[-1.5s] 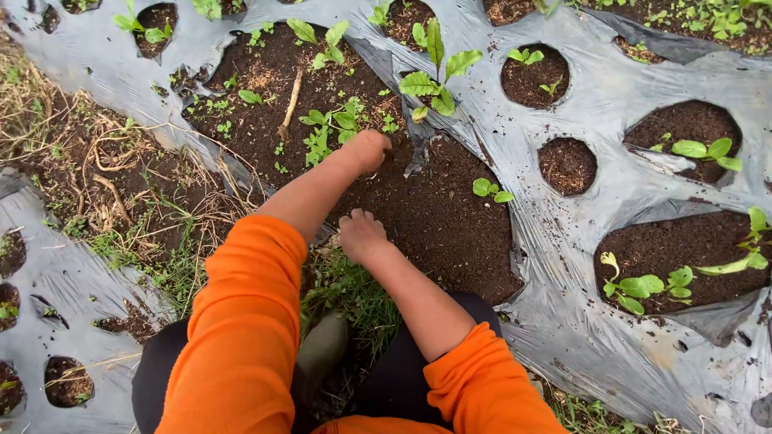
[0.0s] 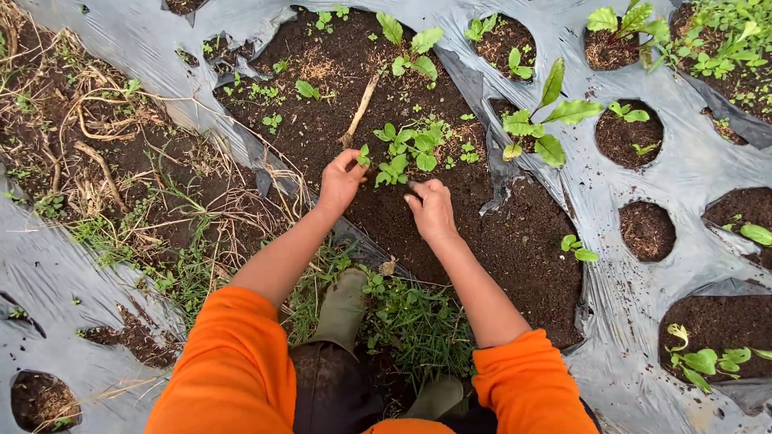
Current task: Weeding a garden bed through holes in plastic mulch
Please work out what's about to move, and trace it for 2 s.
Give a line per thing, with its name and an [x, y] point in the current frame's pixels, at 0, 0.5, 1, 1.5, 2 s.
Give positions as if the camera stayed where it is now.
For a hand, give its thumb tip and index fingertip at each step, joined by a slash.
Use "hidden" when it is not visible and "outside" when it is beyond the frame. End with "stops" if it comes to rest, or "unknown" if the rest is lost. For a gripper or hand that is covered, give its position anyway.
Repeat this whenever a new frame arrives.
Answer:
leafy green weed: [391, 172] [430, 166] [443, 175] [411, 188] [416, 185]
small green weed sprig: [363, 156] [372, 164] [387, 165] [390, 173] [392, 165]
left hand: [366, 164]/[368, 157] [362, 171]/[367, 160] [388, 151]/[384, 150] [395, 157]/[394, 152] [387, 155]/[386, 155]
right hand: [408, 198]/[410, 188] [417, 176]/[418, 168] [431, 184]/[430, 177] [411, 203]/[413, 197] [419, 201]/[418, 188]

